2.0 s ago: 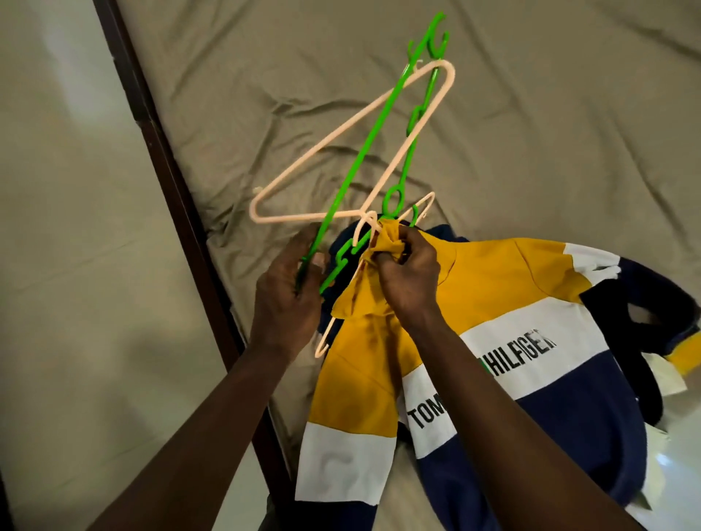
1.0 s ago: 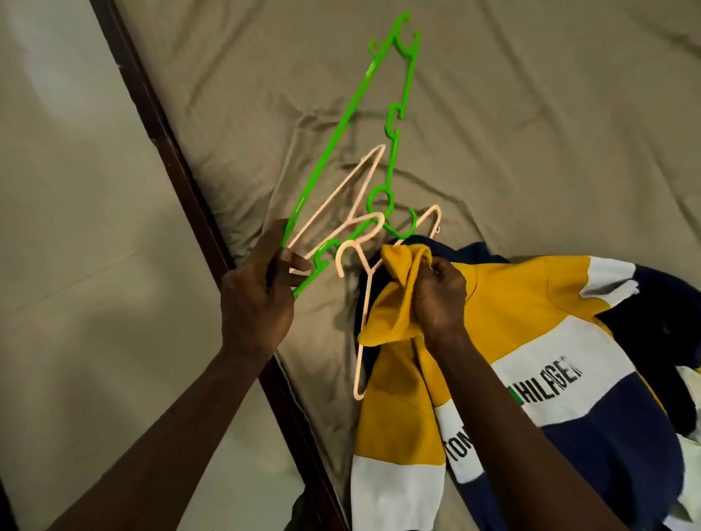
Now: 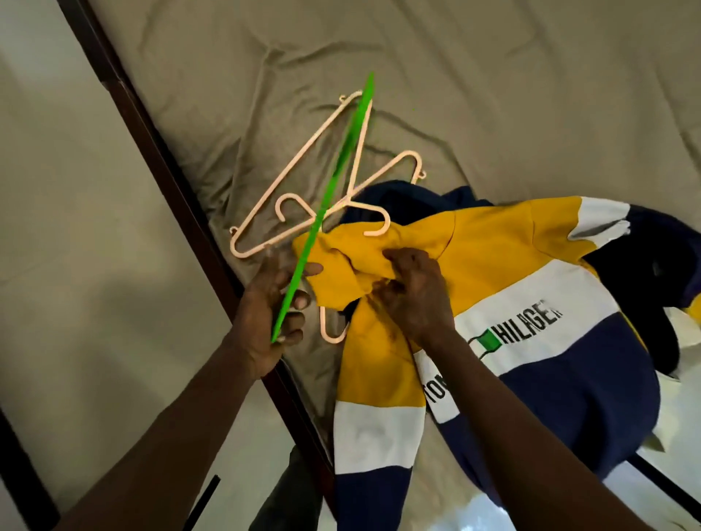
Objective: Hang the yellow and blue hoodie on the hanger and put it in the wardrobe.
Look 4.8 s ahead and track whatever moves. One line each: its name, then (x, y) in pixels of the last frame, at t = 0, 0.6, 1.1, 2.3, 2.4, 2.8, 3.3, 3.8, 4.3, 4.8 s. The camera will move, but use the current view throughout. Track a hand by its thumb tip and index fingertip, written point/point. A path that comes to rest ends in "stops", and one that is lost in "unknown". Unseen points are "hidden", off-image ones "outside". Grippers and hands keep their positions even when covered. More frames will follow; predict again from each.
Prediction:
yellow, white and navy hoodie: (493, 334) (492, 359) (505, 359) (494, 340) (489, 344) (487, 354) (482, 364) (488, 359) (492, 384) (536, 342)
green plastic hanger: (326, 203) (305, 227) (298, 269) (296, 154) (319, 182) (276, 241) (293, 269) (296, 278) (379, 249) (401, 273)
left hand: (280, 251)/(320, 267) (303, 340)/(319, 338) (321, 391)/(317, 380) (304, 221)/(298, 223) (290, 256)/(295, 250) (218, 334)/(233, 318) (221, 344)/(230, 331) (212, 364)/(221, 345) (322, 301)/(327, 295) (408, 268)/(416, 285)
right hand: (375, 285)/(386, 260) (436, 232)/(420, 238) (474, 269)/(474, 254) (450, 210)/(450, 215) (449, 214)/(446, 215) (446, 207)/(450, 221) (434, 203)/(436, 214) (440, 172)/(457, 191) (402, 191)/(405, 220) (404, 251)/(408, 217)

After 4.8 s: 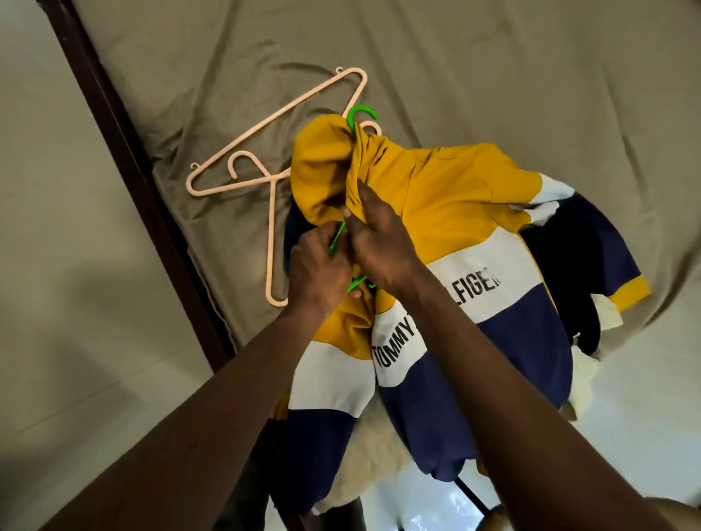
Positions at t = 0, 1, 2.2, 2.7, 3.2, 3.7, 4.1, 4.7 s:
yellow, white and navy hoodie: (449, 290) (463, 309) (447, 296) (446, 299) (446, 299) (438, 299) (438, 301) (435, 305)
green plastic hanger: (342, 232) (422, 235) (396, 203) (390, 206) (400, 206) (394, 216) (388, 224) (423, 146)
left hand: (349, 227)/(356, 246) (408, 262)/(414, 211) (372, 221)/(362, 261) (364, 217)/(353, 251) (371, 260)/(366, 252) (357, 256)/(351, 236) (345, 237)/(333, 233) (395, 212)/(386, 211)
right hand: (345, 209)/(354, 177) (479, 233)/(461, 239) (380, 239)/(377, 241) (379, 259)/(377, 269) (391, 255)/(387, 245) (393, 261)/(392, 248) (387, 272)/(385, 261) (467, 186)/(461, 175)

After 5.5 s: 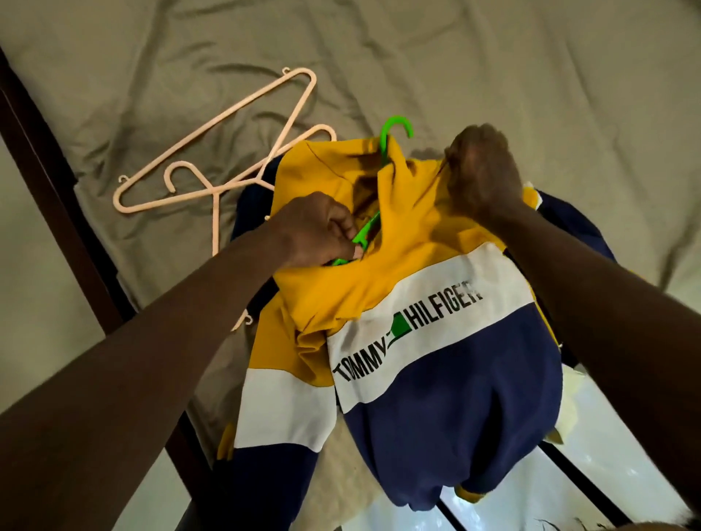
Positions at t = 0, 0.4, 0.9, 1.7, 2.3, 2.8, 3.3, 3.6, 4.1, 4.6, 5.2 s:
yellow, white and navy hoodie: (405, 317) (429, 307) (422, 321) (424, 323) (415, 323) (414, 324) (413, 318) (416, 321) (416, 325) (416, 323) (387, 319)
green plastic hanger: (370, 224) (377, 203) (387, 196) (355, 252) (336, 274) (337, 272) (324, 279) (328, 283) (327, 272) (343, 233) (333, 228)
left hand: (363, 252)/(354, 241) (387, 209)/(373, 208) (385, 206)/(373, 195) (353, 319)/(334, 276) (338, 356)/(301, 347) (333, 343)/(307, 354) (318, 363)/(298, 332) (325, 346)/(309, 326) (305, 338)/(294, 333) (327, 308)/(316, 274) (306, 228)/(286, 219)
right hand: (457, 154)/(465, 153) (357, 241)/(358, 292) (340, 280)/(323, 322) (369, 293)/(370, 319) (344, 301)/(348, 299) (350, 293)/(354, 291) (344, 304)/(348, 301) (349, 300)/(354, 299) (352, 296)/(348, 299) (388, 261)/(380, 297) (405, 245)/(401, 247)

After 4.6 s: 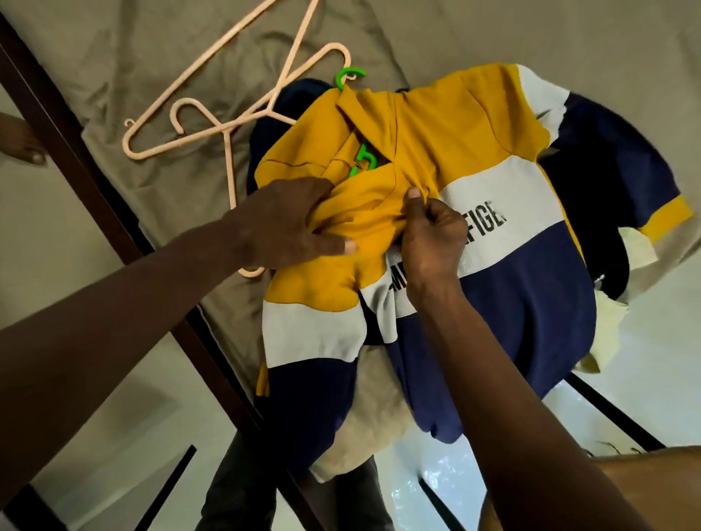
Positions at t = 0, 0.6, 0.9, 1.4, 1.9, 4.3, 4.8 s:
yellow, white and navy hoodie: (449, 252) (417, 251) (429, 253) (424, 256) (428, 243) (432, 251) (409, 253)
green plastic hanger: (365, 160) (353, 155) (362, 68) (356, 140) (363, 127) hidden (291, 151)
left hand: (354, 239)/(338, 208) (325, 155)/(302, 151) (374, 168)/(359, 148) (328, 188)/(330, 172) (358, 160)/(352, 151) unknown
right hand: (415, 189)/(408, 227) (434, 170)/(429, 173) (437, 115)/(429, 86) (497, 83)/(478, 72) (326, 187)/(346, 243) (361, 221)/(347, 259) (400, 133)/(428, 105)

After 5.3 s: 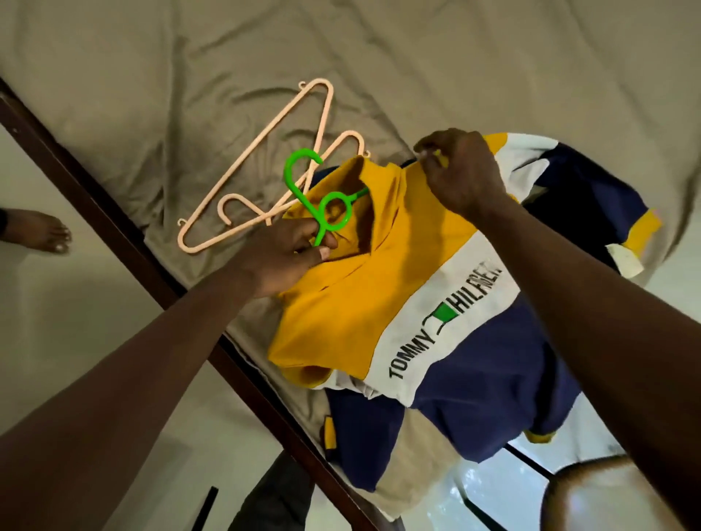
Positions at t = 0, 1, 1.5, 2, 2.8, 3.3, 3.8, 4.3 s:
yellow, white and navy hoodie: (438, 312) outside hidden hidden hidden hidden hidden hidden

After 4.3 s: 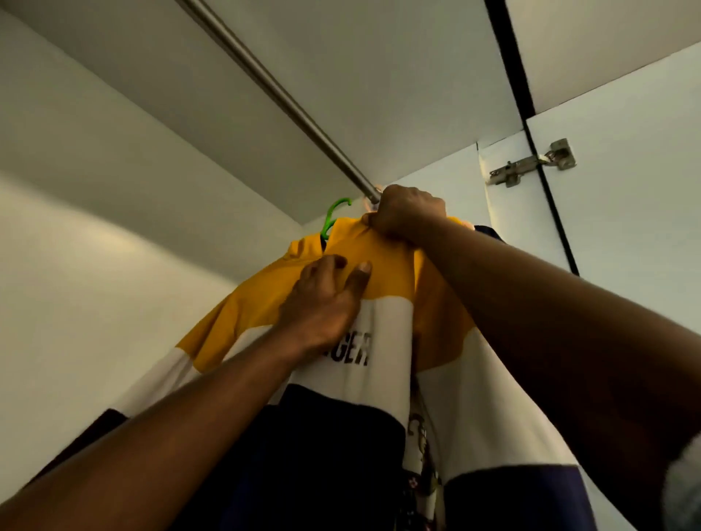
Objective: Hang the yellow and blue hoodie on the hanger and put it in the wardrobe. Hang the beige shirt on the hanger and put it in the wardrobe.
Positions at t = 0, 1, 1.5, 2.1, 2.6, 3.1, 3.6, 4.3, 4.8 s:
yellow, white and navy hoodie: (329, 372) (360, 402) (360, 402) hidden hidden hidden hidden hidden hidden
green plastic hanger: (330, 224) (367, 228) hidden hidden hidden hidden hidden hidden hidden
left hand: (365, 260)/(348, 258) (427, 395)/(403, 339) unknown
right hand: (363, 212)/(382, 202) (441, 265)/(455, 234) unknown

